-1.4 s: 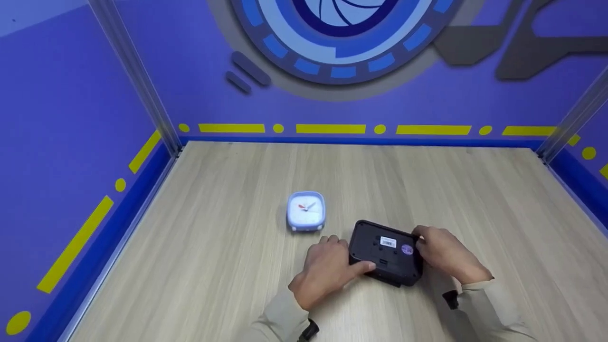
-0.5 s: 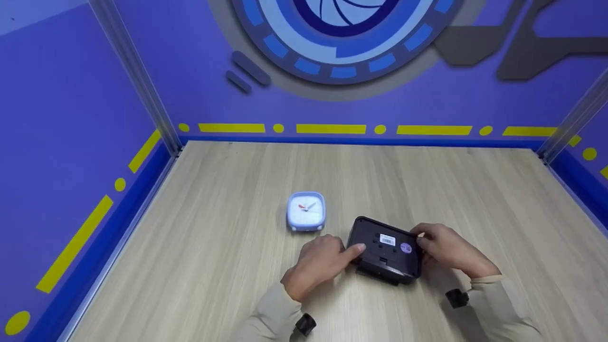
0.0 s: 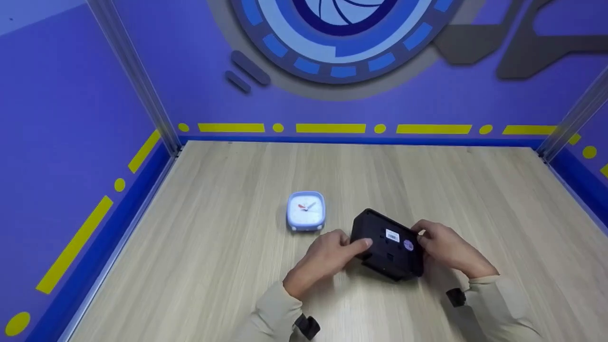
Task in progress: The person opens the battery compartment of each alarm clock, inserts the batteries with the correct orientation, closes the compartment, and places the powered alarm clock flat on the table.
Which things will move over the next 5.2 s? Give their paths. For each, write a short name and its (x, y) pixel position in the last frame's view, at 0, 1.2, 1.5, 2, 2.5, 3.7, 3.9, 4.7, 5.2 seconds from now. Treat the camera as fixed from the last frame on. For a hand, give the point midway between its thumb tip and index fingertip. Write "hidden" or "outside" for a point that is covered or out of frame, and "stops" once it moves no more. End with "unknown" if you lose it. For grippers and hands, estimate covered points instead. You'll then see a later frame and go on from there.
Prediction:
left hand: (360, 252) (374, 246) (376, 246) (378, 249) (375, 245) (379, 254) (379, 254) (379, 261) (382, 265)
right hand: (416, 241) (408, 251) (401, 249) (393, 247) (392, 246) (397, 235) (400, 235) (412, 226) (420, 223)

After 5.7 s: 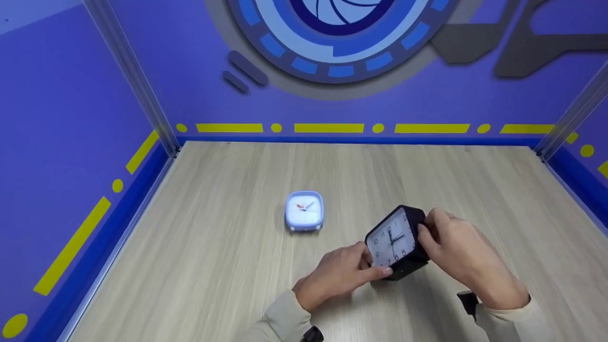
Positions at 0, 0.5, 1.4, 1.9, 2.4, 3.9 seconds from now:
black rectangular alarm clock: (397, 242) (401, 243) (391, 248) (388, 252) (384, 254) (382, 258)
left hand: (381, 269) (379, 270) (370, 273) (369, 273) (363, 273) (360, 272)
right hand: (427, 231) (431, 232) (429, 241) (426, 246) (421, 252) (417, 259)

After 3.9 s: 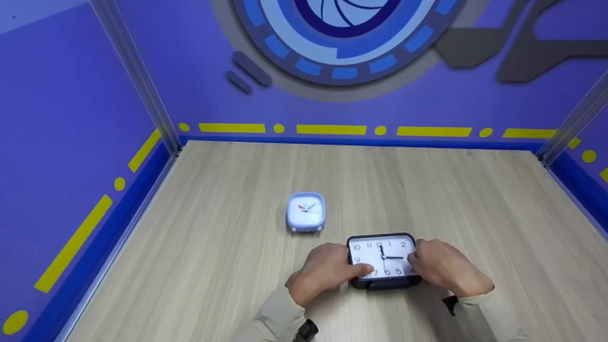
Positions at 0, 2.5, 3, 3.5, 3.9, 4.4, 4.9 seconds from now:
black rectangular alarm clock: (383, 260) (382, 253) (382, 237) (386, 225) (387, 219) stops
left hand: (361, 274) (352, 252) (353, 237) (359, 225) (361, 219) stops
right hand: (419, 261) (422, 258) (421, 244) unknown

